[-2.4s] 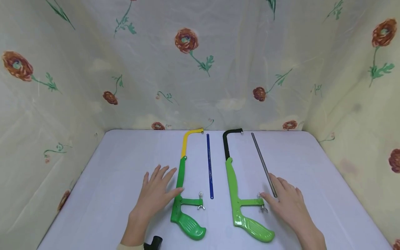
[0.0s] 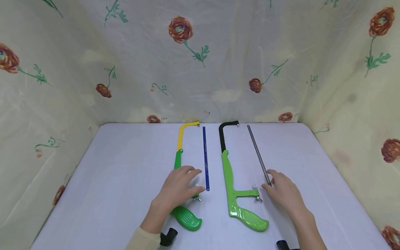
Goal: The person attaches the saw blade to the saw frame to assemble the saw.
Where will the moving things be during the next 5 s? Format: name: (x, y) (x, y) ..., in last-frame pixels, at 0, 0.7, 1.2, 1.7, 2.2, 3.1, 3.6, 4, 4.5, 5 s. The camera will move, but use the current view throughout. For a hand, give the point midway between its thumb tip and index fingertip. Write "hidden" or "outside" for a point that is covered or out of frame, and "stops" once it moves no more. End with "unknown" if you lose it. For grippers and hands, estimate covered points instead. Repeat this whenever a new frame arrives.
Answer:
left hand: (210, 176) (220, 178) (227, 179) (234, 182) (238, 181) (247, 186) (247, 189) stops

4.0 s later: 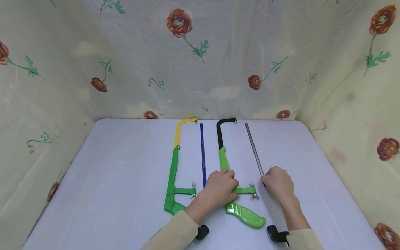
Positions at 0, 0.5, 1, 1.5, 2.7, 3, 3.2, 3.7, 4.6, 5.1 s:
gray metal saw blade: (256, 154) (256, 154) (256, 154) (255, 153) (248, 150) (247, 150) (247, 150) (247, 150) stops
right hand: (270, 178) (269, 177) (268, 173) (266, 169) (261, 165) (260, 165) (259, 165) (259, 166) (255, 169) (254, 170)

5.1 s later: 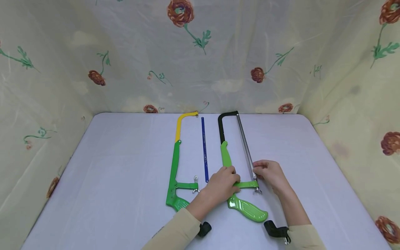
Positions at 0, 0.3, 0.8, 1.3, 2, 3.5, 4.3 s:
right hand: (256, 165) (256, 165) (256, 165) (256, 165) (258, 169) (262, 185) (263, 188)

